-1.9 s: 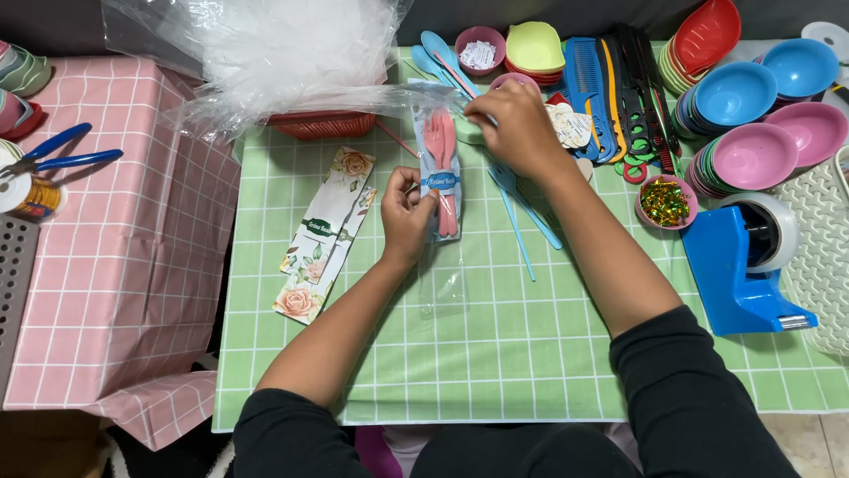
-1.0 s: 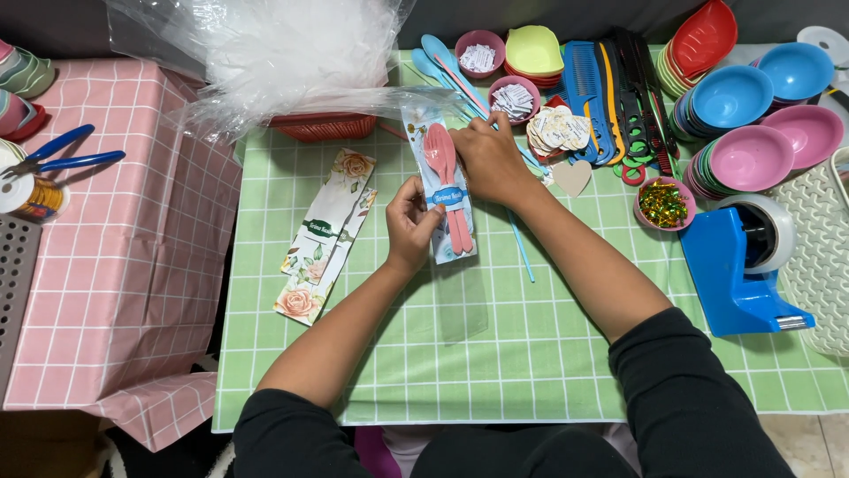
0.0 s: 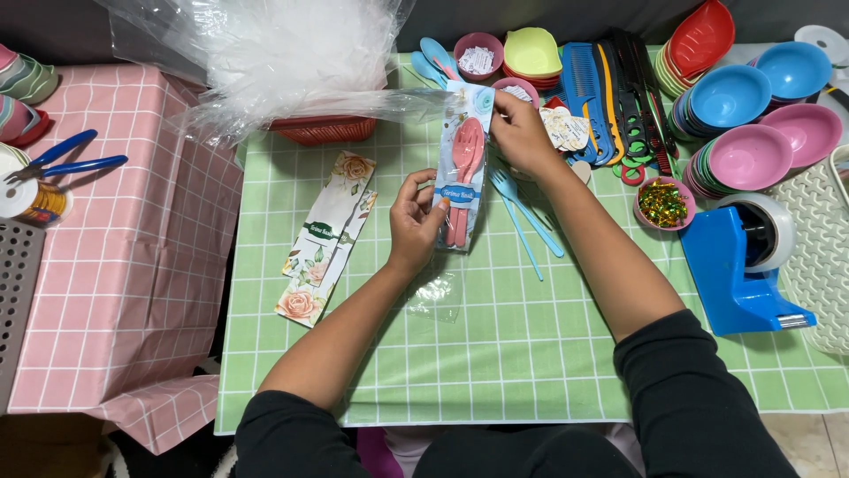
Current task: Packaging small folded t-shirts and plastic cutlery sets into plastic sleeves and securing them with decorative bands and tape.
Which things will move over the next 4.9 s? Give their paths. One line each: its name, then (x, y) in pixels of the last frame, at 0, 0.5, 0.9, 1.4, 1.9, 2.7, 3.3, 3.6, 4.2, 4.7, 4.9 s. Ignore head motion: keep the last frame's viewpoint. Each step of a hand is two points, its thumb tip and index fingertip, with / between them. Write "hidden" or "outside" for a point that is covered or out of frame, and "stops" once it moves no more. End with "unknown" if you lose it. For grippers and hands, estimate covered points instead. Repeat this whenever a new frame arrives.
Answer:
pink cutlery set on blue card: (463, 170) (467, 171) (485, 174) (485, 175) (479, 175) (474, 176) (473, 175) (464, 173) (441, 163) stops
pink chopstick: (496, 110) (557, 66) (551, 66) (520, 77) (492, 106) (486, 124) (480, 132) (462, 157) (437, 170) stops
left hand: (447, 201)/(440, 173) (451, 199)/(445, 175) (462, 206)/(459, 177) (463, 208)/(461, 176) (460, 203)/(457, 173) (454, 201)/(450, 171) (453, 208)/(449, 168) (451, 196)/(444, 168) (433, 187)/(422, 163) stops
right hand: (486, 103)/(467, 97) (562, 52)/(555, 54) (567, 50)/(567, 47) (518, 73)/(518, 64) (487, 105)/(518, 29) (484, 105)/(506, 57) (476, 114)/(497, 67) (471, 116)/(470, 88) (481, 121)/(483, 114) (469, 121)/(482, 113) (469, 122)/(480, 126)

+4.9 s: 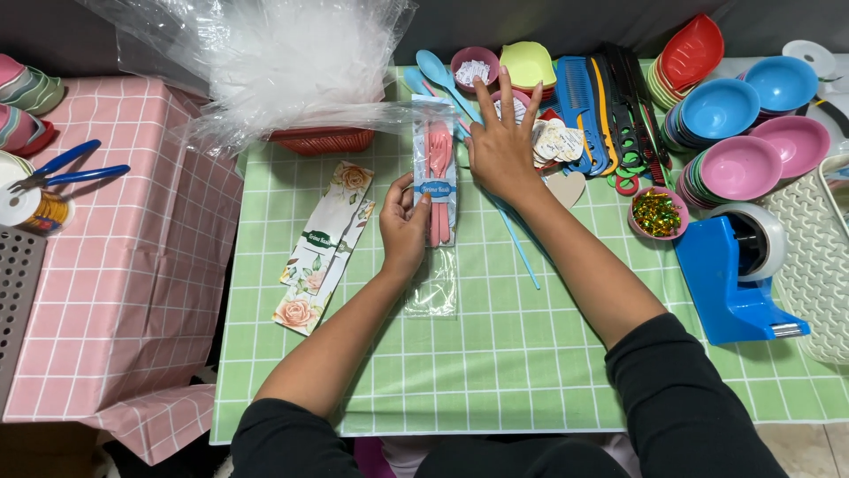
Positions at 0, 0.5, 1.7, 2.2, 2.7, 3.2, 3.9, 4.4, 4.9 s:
pink cutlery set on blue card: (434, 173) (437, 175) (462, 182) (480, 189) (482, 188) (479, 187) (472, 186) stops
clear plastic sleeve: (431, 268) (434, 269) (436, 278) stops
pink chopstick: (432, 181) (435, 181) (456, 178) (474, 186) (476, 188) (475, 189) (469, 190) stops
pink chopstick: (448, 106) (460, 110) (578, 24) (586, 55) (525, 95) (505, 114) (487, 133) (475, 148) (463, 169)
left hand: (427, 197)/(417, 175) (427, 197)/(419, 172) (448, 208)/(441, 181) (459, 217)/(457, 191) (460, 217)/(461, 188) (458, 216)/(457, 184) (456, 213)/(450, 183) stops
right hand: (465, 136)/(476, 139) (478, 135)/(484, 135) (553, 64)/(554, 42) (579, 46)/(560, 67) (519, 80)/(507, 107) (501, 95)/(491, 94) (494, 103)/(501, 73) (475, 125)/(493, 80) (470, 121)/(469, 99)

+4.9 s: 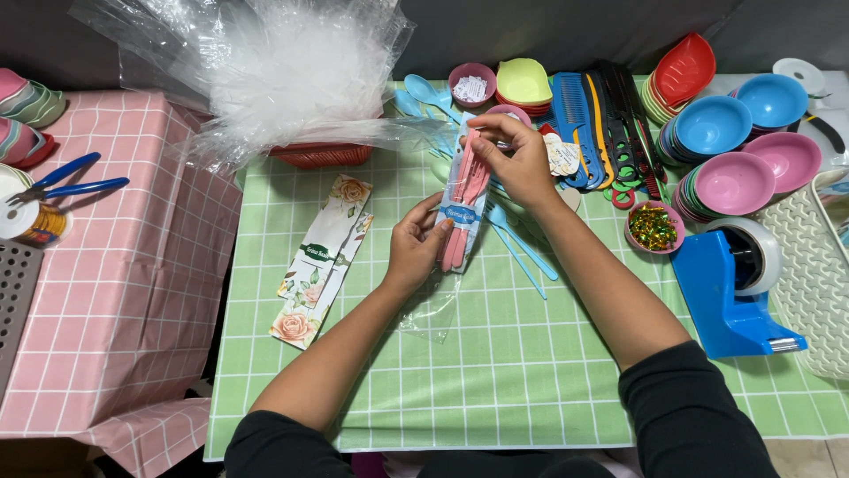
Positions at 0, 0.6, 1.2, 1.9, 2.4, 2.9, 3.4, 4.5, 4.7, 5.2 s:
pink cutlery set on blue card: (464, 198) (462, 205) (457, 214) (443, 220) (451, 217) (445, 222) (455, 201) stops
clear plastic sleeve: (436, 295) (434, 301) (445, 307) (438, 307) (442, 291) (446, 288) (447, 260) (463, 194) stops
pink chopstick: (460, 203) (456, 213) (450, 222) (436, 230) (445, 223) (439, 233) (449, 206) (458, 196) stops
pink chopstick: (460, 190) (451, 211) (446, 221) (431, 229) (440, 222) (434, 232) (445, 204) stops
left hand: (450, 222)/(445, 191) (448, 222)/(443, 195) (452, 225)/(442, 194) (439, 215)/(426, 186) (454, 226)/(430, 180) (453, 223)/(424, 177) (456, 230)/(435, 182) (461, 235)/(448, 191) (460, 233)/(450, 192) (456, 230)/(446, 190)
right hand: (468, 136)/(467, 115) (484, 130)/(481, 115) (466, 149)/(457, 127) (445, 187)/(443, 133) (463, 173)/(464, 133) (455, 186)/(450, 141) (460, 179)/(461, 111) (476, 159)/(483, 116) (476, 158)/(482, 122) (477, 163)/(482, 126)

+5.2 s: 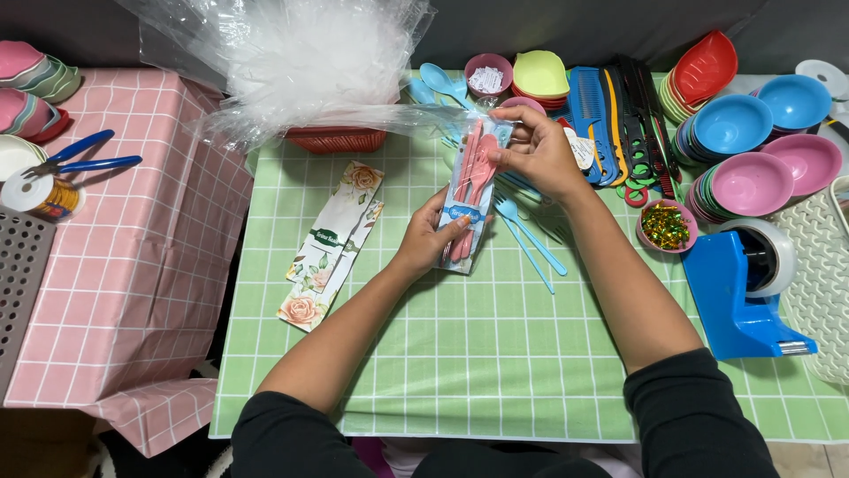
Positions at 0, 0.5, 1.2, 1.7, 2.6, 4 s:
pink cutlery set on blue card: (472, 195) (487, 190) (496, 187) (492, 188) (489, 193) (494, 196)
clear plastic sleeve: (475, 183) (491, 181) (506, 175) (501, 176) (498, 182) (505, 180)
pink chopstick: (468, 191) (483, 187) (492, 185) (487, 185) (485, 191) (487, 198)
pink chopstick: (463, 190) (478, 185) (487, 182) (482, 183) (480, 188) (482, 196)
left hand: (468, 220)/(460, 180) (476, 229)/(476, 188) stops
right hand: (492, 154)/(498, 117) (527, 106)/(534, 108) (555, 105)/(567, 106) (535, 116)/(555, 97) (530, 118)/(542, 127) (543, 115)/(561, 103)

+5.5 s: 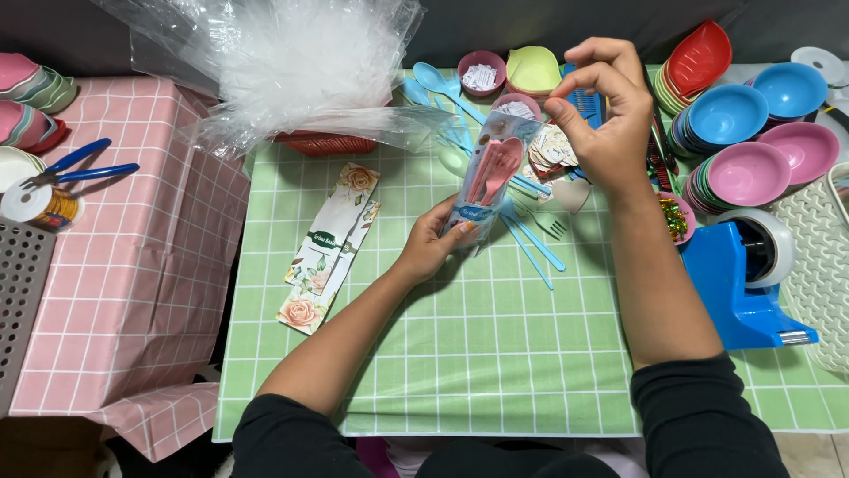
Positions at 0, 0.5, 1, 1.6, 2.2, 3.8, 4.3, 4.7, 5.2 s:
clear plastic sleeve: (497, 173) (497, 174) (497, 172) (493, 171) (494, 171) (506, 168) (505, 167) (499, 161) (487, 153)
right hand: (545, 93)/(556, 96) (527, 127)/(548, 131) (524, 128)/(533, 143) (511, 155)/(513, 127) (506, 144)/(516, 140) (689, 418)/(682, 426) outside outside (534, 130)/(537, 132)

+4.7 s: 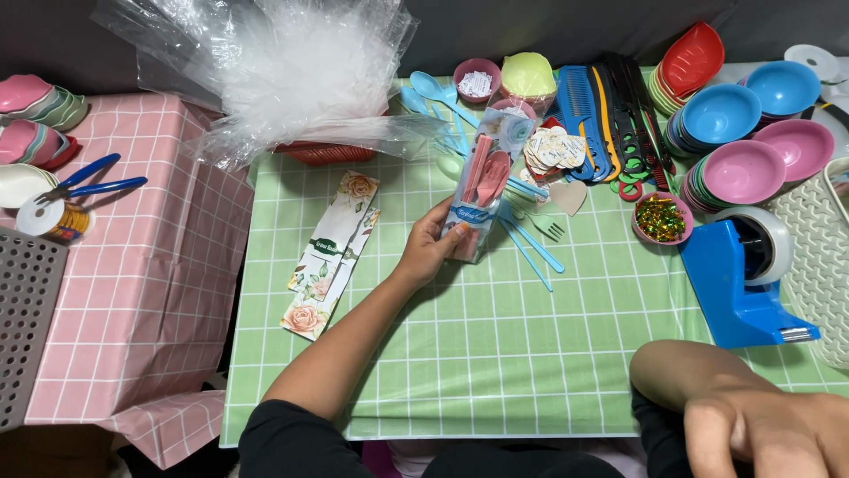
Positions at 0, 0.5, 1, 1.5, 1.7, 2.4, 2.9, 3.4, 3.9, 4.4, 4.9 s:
pink cutlery set on blue card: (486, 185) (481, 179) (497, 166) (497, 167) (505, 161) (553, 259) (551, 289) (543, 298) (537, 294) (535, 295) (536, 286)
clear plastic sleeve: (495, 165) (483, 157) (503, 142) (504, 141) (515, 133) (554, 248) (552, 279) (542, 287) (537, 286) (536, 287) (537, 277)
pink chopstick: (475, 191) (468, 188) (485, 175) (485, 177) (492, 169) (541, 269) (539, 301) (533, 307) (527, 304) (525, 305) (526, 296)
pink chopstick: (470, 190) (462, 186) (480, 174) (480, 176) (486, 168) (537, 269) (535, 301) (528, 307) (522, 304) (521, 305) (521, 296)
left hand: (467, 227)/(464, 191) (465, 223)/(470, 195) (462, 219)/(473, 194) (478, 235)/(481, 203) (474, 229)/(488, 212) (504, 238)/(511, 247) (538, 219)/(548, 206) (531, 232)/(519, 212) (533, 228)/(517, 205) (523, 222)/(503, 194) (522, 220)/(517, 205)
right hand: outside (526, 133)/(530, 135) (528, 103)/(535, 118) (532, 100)/(570, 86) (548, 88)/(548, 73) (590, 194)/(587, 183) (572, 217)/(568, 206) (561, 229)/(559, 210) (561, 229)/(567, 229) (562, 228)/(566, 225) (553, 239)/(561, 241)

